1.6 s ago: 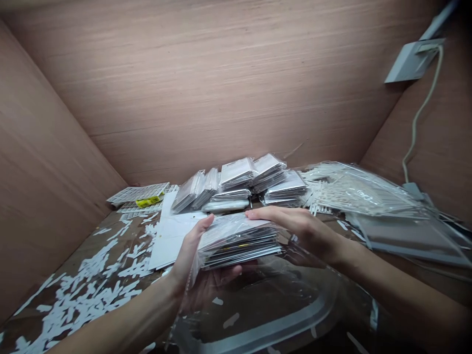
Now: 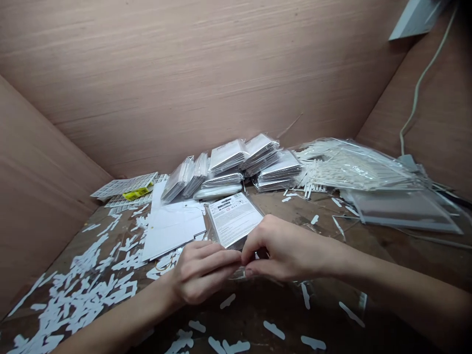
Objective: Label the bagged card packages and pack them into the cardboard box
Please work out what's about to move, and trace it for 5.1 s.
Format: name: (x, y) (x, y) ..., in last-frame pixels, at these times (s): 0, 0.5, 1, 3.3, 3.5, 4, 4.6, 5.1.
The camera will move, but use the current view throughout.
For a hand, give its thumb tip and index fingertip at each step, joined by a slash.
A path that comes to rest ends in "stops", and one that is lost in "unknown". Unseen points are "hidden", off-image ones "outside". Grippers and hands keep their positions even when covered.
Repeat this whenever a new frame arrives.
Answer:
bagged card package: (235, 222) (236, 219) (236, 218) (241, 218) (243, 221) (249, 222) (244, 219) (239, 225)
left hand: (233, 274)/(243, 273) (235, 255)/(238, 258) (236, 258)/(238, 262) (228, 250)/(237, 245) (221, 240)/(228, 235) (216, 249)/(223, 253) (232, 244)/(227, 207) (223, 242)/(224, 215)
right hand: (248, 272)/(242, 273) (243, 255)/(245, 260) (241, 252)/(246, 261) (314, 173)/(303, 167) (301, 184)/(295, 182) (257, 227)/(245, 209) (257, 223)/(246, 199) (258, 245)/(246, 206)

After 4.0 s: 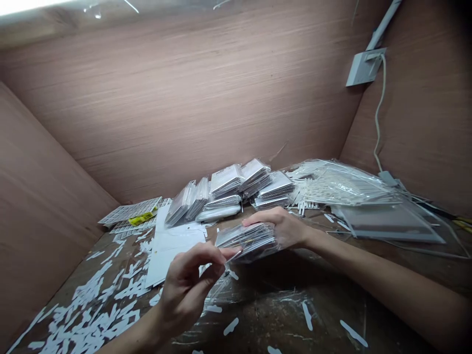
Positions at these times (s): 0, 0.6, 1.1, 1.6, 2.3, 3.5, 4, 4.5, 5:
bagged card package: (247, 241) (242, 238) (238, 243) (238, 250) (236, 253) (236, 249) (239, 258) (255, 286) (258, 279)
left hand: (219, 266)/(225, 268) (233, 263)/(227, 227) (224, 261)/(225, 235) (225, 266)/(225, 239) (225, 269)/(224, 244) (224, 262)/(228, 255) (218, 257)/(229, 254) (221, 279)/(236, 303) (232, 294)/(232, 323)
right hand: (255, 246)/(244, 229) (255, 242)/(244, 220) (255, 262)/(243, 226) (253, 268)/(242, 233) (254, 276)/(240, 235) (249, 256)/(245, 240) (249, 245)/(240, 244) (274, 261)/(264, 270) (282, 278)/(282, 272)

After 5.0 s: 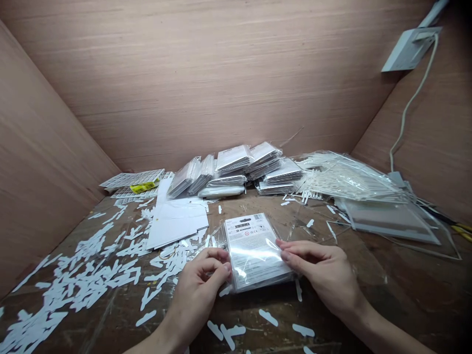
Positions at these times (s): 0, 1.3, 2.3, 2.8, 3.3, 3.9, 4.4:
bagged card package: (256, 253) (247, 243) (242, 233) (246, 226) stops
strip of yellow barcode labels: (143, 187) (143, 187) (143, 187) (143, 187) (147, 180) (111, 178) (172, 230)
left hand: (232, 261)/(229, 286) (233, 278)/(263, 261) (237, 296)/(246, 237) (150, 183)/(137, 189) (154, 172)/(146, 169) (129, 184)/(99, 175) (173, 248)/(191, 209)
right hand: (281, 253)/(281, 248) (259, 277)/(261, 232) (255, 256)/(254, 224) (254, 241)/(250, 214) (263, 238)/(255, 215) (253, 229)/(247, 209) (250, 235)/(244, 214)

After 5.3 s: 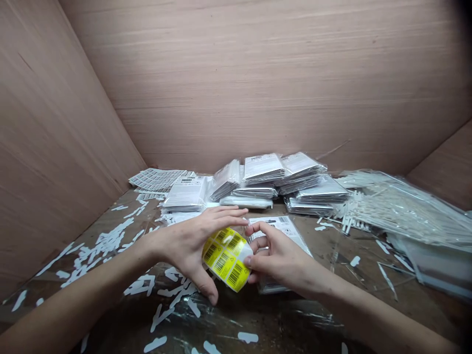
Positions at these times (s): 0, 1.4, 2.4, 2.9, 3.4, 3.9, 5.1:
strip of yellow barcode labels: (227, 259) (238, 267) (238, 271) (240, 271) (241, 270) (240, 270) (229, 278)
yellow barcode sticker: hidden hidden (254, 260) (288, 245) (286, 257) (288, 256) hidden
left hand: (212, 299)/(254, 230) (247, 253)/(245, 259) (250, 258)/(244, 261) (247, 257)/(241, 261) (246, 256)/(242, 260) (245, 256)/(241, 260) (239, 254)/(233, 262)
right hand: (241, 263)/(244, 236) (261, 245)/(253, 247) (257, 251)/(254, 261) (289, 238)/(290, 240) (289, 252)/(289, 255) (283, 257)/(295, 249) (239, 252)/(240, 263)

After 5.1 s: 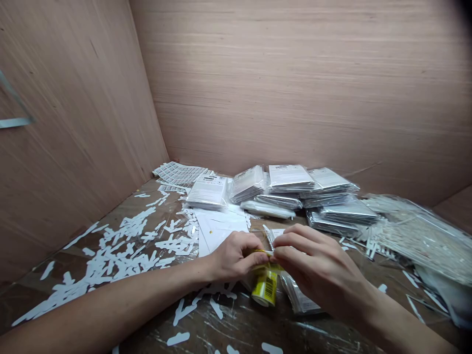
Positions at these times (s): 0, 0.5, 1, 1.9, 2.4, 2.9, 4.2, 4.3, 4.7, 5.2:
strip of yellow barcode labels: (265, 281) (264, 286) (262, 287) (263, 288) (264, 284) (264, 269) (279, 277) (284, 280) (302, 287) (285, 288)
bagged card package: (247, 184) (247, 184) (247, 184) (247, 184) (247, 184) (247, 184) (262, 188) (286, 212) (305, 239) (313, 245)
yellow barcode sticker: hidden (215, 179) (203, 194) (206, 191) stops
yellow barcode sticker: hidden hidden hidden hidden hidden hidden hidden hidden (290, 266) (312, 241)
left hand: (270, 259)/(260, 266) (271, 265)/(262, 270) (272, 271)/(263, 272) (272, 269)/(267, 270) (270, 264)/(261, 269) (272, 244)/(270, 247) (272, 258)/(277, 263) (276, 268)/(282, 276) (287, 284)/(299, 294) (311, 236)/(323, 240)
right hand: (277, 256)/(276, 268) (221, 178)/(222, 182) (204, 188)/(205, 194) (197, 207)/(196, 194) (213, 200)/(211, 195) (284, 253)/(279, 254) (293, 204)/(285, 188) (325, 233)/(318, 213) (344, 316)/(329, 261) (324, 312)/(312, 303)

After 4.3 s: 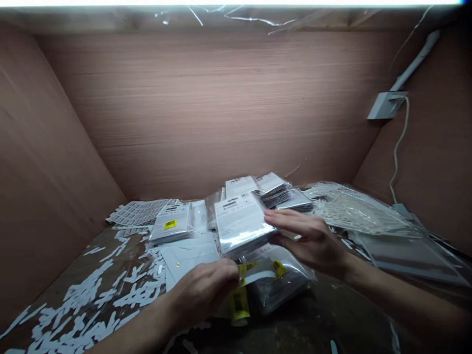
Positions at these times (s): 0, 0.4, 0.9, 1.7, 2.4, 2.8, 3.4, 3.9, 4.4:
strip of yellow barcode labels: (242, 290) (259, 290) (246, 297) (247, 289) (243, 295) (242, 299) (246, 304) (246, 320) (246, 313)
bagged card package: (242, 223) (261, 243) (267, 247) stops
bagged card package: (242, 187) (242, 187) (242, 187) (242, 187) (242, 187) (241, 188) (253, 206) (254, 213) (262, 238)
yellow barcode sticker: hidden (247, 273) (258, 245) (266, 241) (264, 244) (264, 245) (264, 245) (264, 245) hidden
left hand: (234, 281)/(240, 287) (246, 292)/(256, 297) (258, 240)/(266, 241) (267, 238)/(274, 242) (273, 241)/(273, 237) (239, 191)/(228, 186) (245, 214)/(231, 203) (245, 221)/(229, 215) (250, 238)/(233, 229)
right hand: (267, 234)/(257, 219) (293, 302)/(273, 257) (280, 305)/(271, 301) (277, 300)/(270, 296) (276, 307)/(267, 299) (278, 313)/(265, 304) (286, 316)/(272, 311) (294, 353)/(274, 324) (288, 345)/(274, 329)

